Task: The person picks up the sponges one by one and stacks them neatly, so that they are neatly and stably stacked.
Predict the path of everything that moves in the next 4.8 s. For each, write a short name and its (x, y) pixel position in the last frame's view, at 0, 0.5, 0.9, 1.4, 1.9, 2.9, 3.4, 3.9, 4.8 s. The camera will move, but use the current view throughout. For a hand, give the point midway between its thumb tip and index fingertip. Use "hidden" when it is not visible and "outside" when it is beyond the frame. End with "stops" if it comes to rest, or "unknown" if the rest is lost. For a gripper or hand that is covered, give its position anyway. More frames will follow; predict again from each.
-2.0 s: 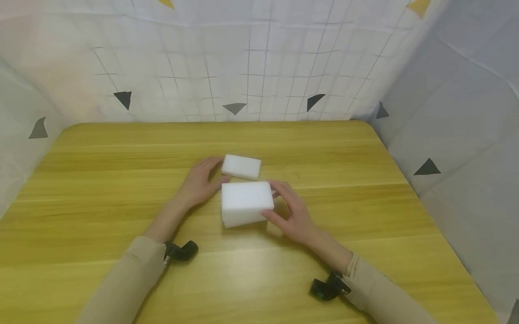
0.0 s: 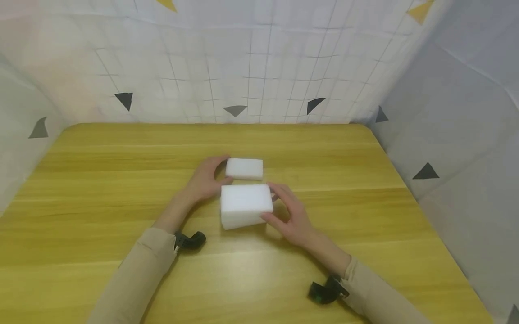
white rectangular sponge: (245, 168) (245, 176) (240, 180) (240, 181) (238, 180) (234, 174) (234, 174) (232, 171) (227, 170)
left hand: (235, 167) (232, 177) (229, 184) (227, 189) (226, 188) (221, 181) (221, 181) (217, 178) (210, 177)

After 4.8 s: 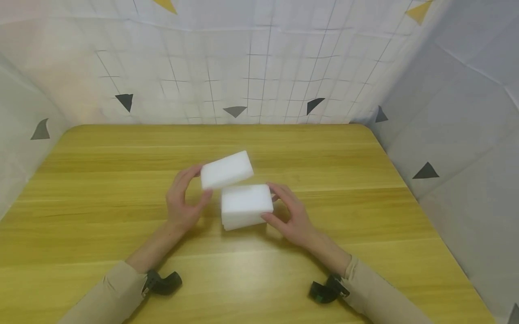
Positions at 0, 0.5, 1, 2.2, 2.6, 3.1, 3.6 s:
white rectangular sponge: (227, 170) (236, 181) (241, 188) (249, 196) (249, 196) (249, 197) hidden
left hand: (211, 177) (218, 186) (224, 191) (232, 199) stops

